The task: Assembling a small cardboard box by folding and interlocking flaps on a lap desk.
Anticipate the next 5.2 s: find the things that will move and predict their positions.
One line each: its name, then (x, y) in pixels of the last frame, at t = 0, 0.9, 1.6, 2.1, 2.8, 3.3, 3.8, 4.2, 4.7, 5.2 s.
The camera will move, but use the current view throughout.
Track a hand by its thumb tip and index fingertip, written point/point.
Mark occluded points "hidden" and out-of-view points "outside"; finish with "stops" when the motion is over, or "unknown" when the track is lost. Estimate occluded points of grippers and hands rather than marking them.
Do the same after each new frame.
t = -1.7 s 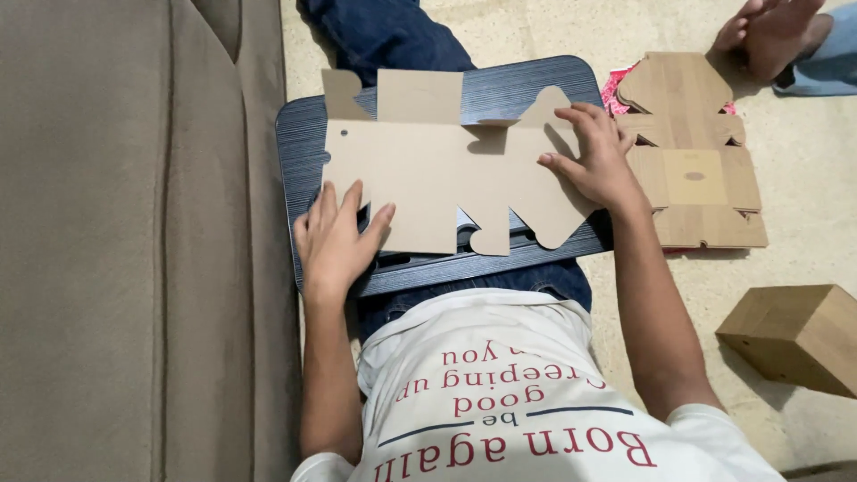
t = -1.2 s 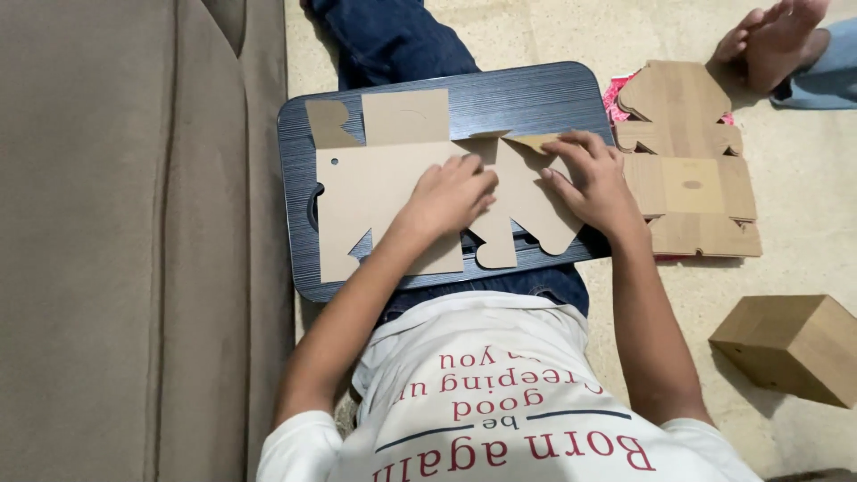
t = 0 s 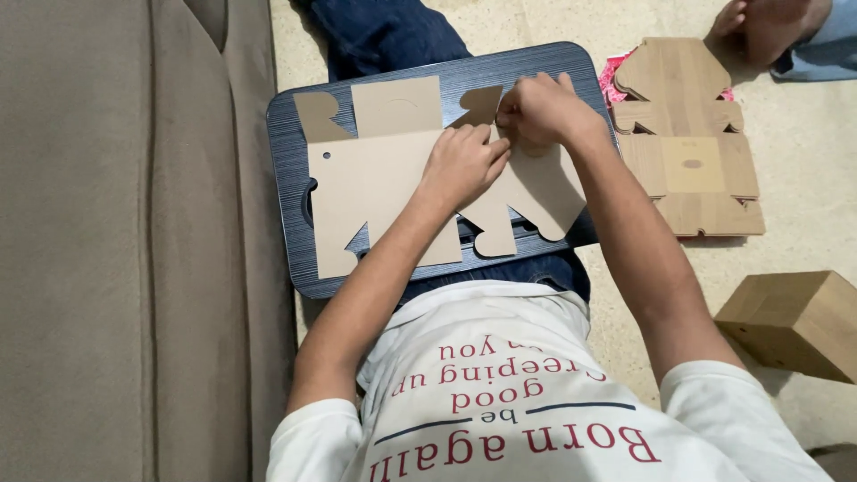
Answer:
left hand: (508, 151)/(505, 146) (509, 150)/(511, 134) (510, 152)/(511, 129) (509, 154)/(509, 137) (524, 157)/(528, 148) (559, 150)/(573, 127) (560, 150)/(567, 125) (562, 146)/(569, 123) (560, 152)/(572, 135) (561, 149)/(573, 134)
right hand: (512, 113)/(506, 132) (569, 112)/(565, 118) (615, 151)/(614, 142) (603, 150)/(606, 137) (579, 163)/(574, 141) (574, 160)/(582, 135) (568, 110)/(584, 130) (576, 119)/(582, 134) (578, 152)/(580, 153) (587, 178)/(585, 179)

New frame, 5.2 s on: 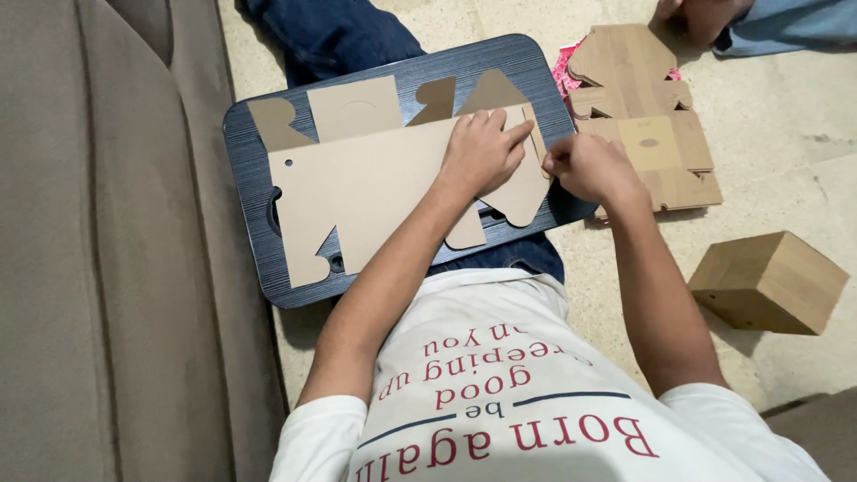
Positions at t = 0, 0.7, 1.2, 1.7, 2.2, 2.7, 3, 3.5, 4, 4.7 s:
left hand: (522, 140)/(531, 125) (532, 161)/(536, 151) (491, 154)/(486, 149) (497, 168)/(490, 144) (495, 167)/(488, 146) (495, 167)/(489, 147) (495, 167)/(487, 148) (494, 168)/(487, 146) (495, 166)/(488, 146) (501, 187)/(490, 154)
right hand: (549, 166)/(548, 168) (536, 229)/(537, 201) (535, 176)/(544, 173) (480, 211)/(475, 201) (480, 210)/(475, 204) (482, 211)/(475, 204) (497, 207)/(490, 200) (524, 199)/(518, 194) (553, 190)/(546, 183) (524, 226)/(524, 229)

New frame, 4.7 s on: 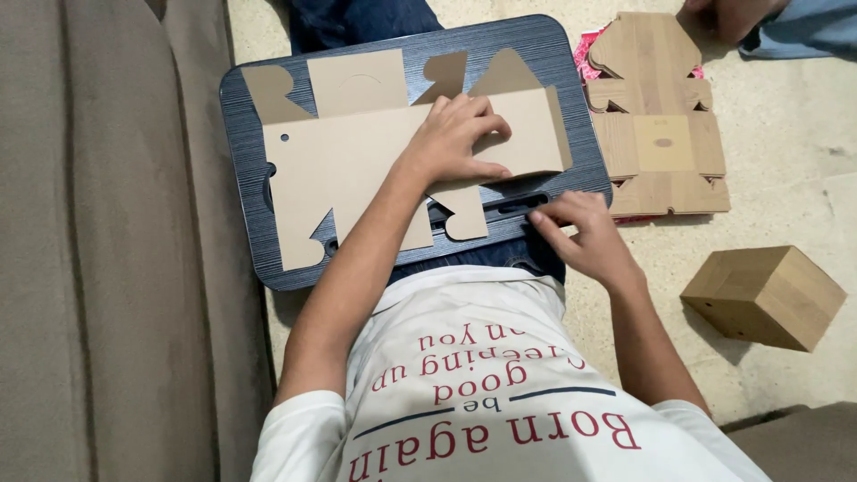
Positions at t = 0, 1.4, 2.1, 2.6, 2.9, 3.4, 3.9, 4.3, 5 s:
die-cut cardboard box blank: (412, 150) (434, 146) stops
left hand: (511, 175)/(503, 138) (471, 155)/(471, 137) (472, 157)/(482, 106) (475, 155)/(477, 132) (475, 155)/(478, 134) (475, 155)/(478, 134) (477, 155)/(478, 135) (480, 156)/(479, 134) (461, 140)/(477, 112)
right hand: (532, 218)/(532, 220) (543, 182)/(539, 164) (461, 185)/(469, 139) (468, 204)/(460, 191) (468, 201)/(458, 183) (472, 193)/(461, 184) (473, 191)/(463, 185) (495, 180)/(487, 172) (512, 170)/(506, 160)

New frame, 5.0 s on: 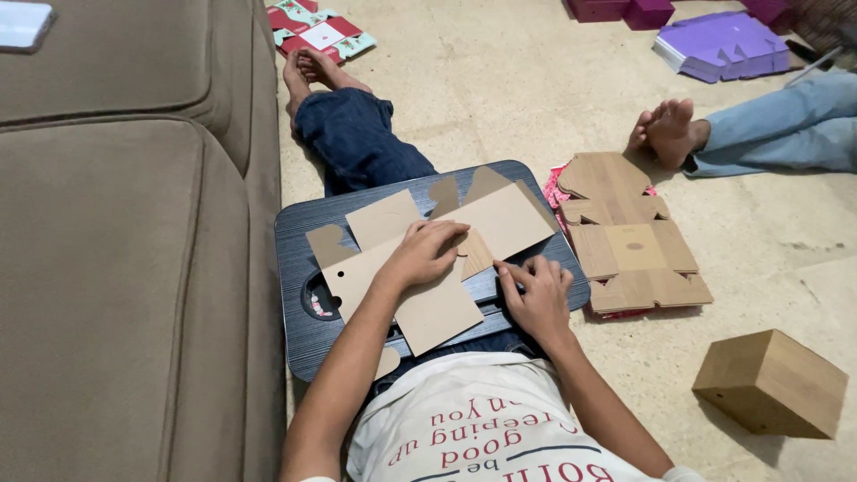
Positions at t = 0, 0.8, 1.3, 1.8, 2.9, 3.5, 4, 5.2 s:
die-cut cardboard box blank: (437, 252) (437, 249) (451, 230) (447, 231) (448, 229) (447, 229) (447, 229) (447, 219)
left hand: (458, 251)/(469, 230) (473, 273)/(470, 247) (490, 235)/(482, 218) (468, 255)/(467, 237) (466, 257)/(465, 237) (455, 231)/(459, 220) (446, 254)/(461, 246) (459, 240)/(466, 235)
right hand: (502, 273)/(496, 265) (493, 298)/(502, 306) (500, 290)/(500, 288) (492, 301)/(491, 295) (497, 316)/(493, 299) (463, 298)/(458, 278) (451, 311)/(439, 293) (456, 282)/(451, 279)

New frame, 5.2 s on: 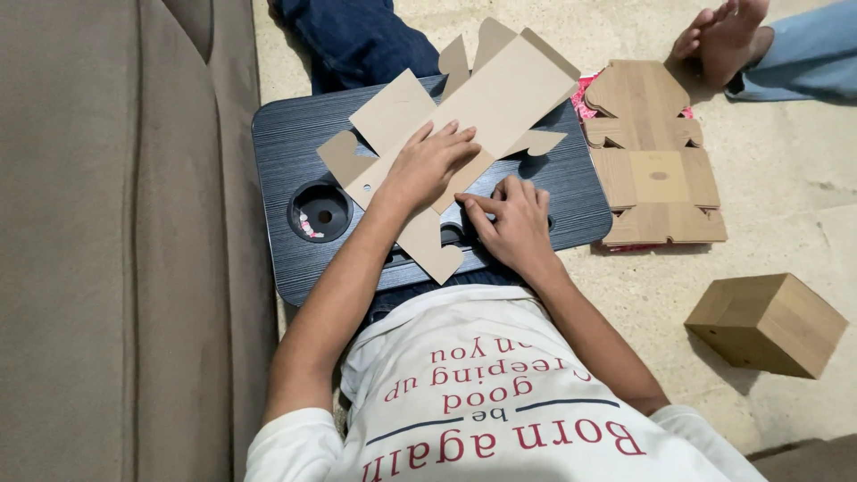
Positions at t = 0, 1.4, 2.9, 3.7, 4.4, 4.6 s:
left hand: (471, 157)/(479, 151) (453, 131)/(473, 127) (475, 175)/(472, 143) (468, 200)/(476, 176) (475, 176)/(481, 165) (474, 177)/(481, 165)
right hand: (466, 207)/(460, 203) (512, 165)/(505, 184) (493, 260)/(474, 232) (469, 250)/(460, 233) (483, 219)/(479, 211) (485, 207)/(482, 199)

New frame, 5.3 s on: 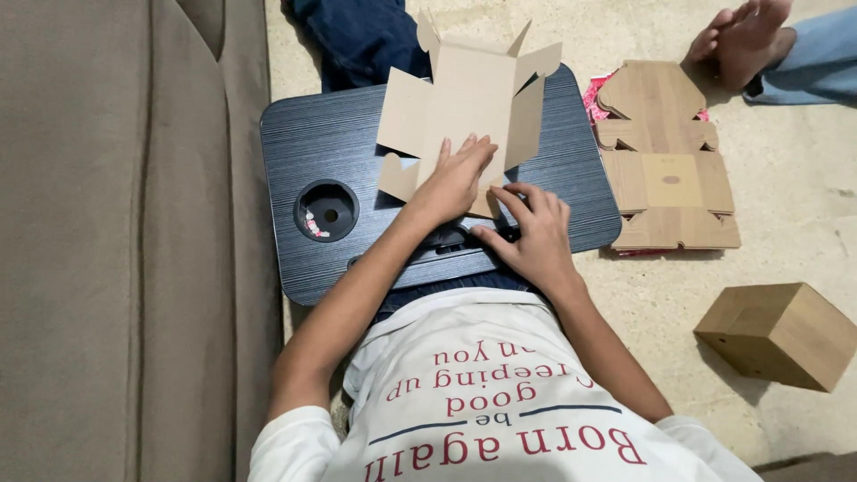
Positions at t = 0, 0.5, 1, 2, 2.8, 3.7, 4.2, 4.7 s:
die-cut cardboard box blank: (469, 120) (499, 133) (517, 135) (444, 146) (439, 181) (421, 198) (450, 106) (472, 26)
left hand: (483, 166)/(498, 150) (518, 152)/(531, 146) (465, 167)/(473, 165) (485, 166)/(499, 163) (469, 151)/(524, 129) (483, 158)/(538, 114) (514, 181)/(574, 139) (392, 24)/(534, 56)
right hand: (476, 232)/(491, 190) (562, 200)/(559, 196) (609, 188)/(616, 177) (630, 265)/(595, 188) (548, 160)/(562, 120) (524, 186)/(496, 163) (525, 168)/(532, 162) (548, 156)/(540, 161)

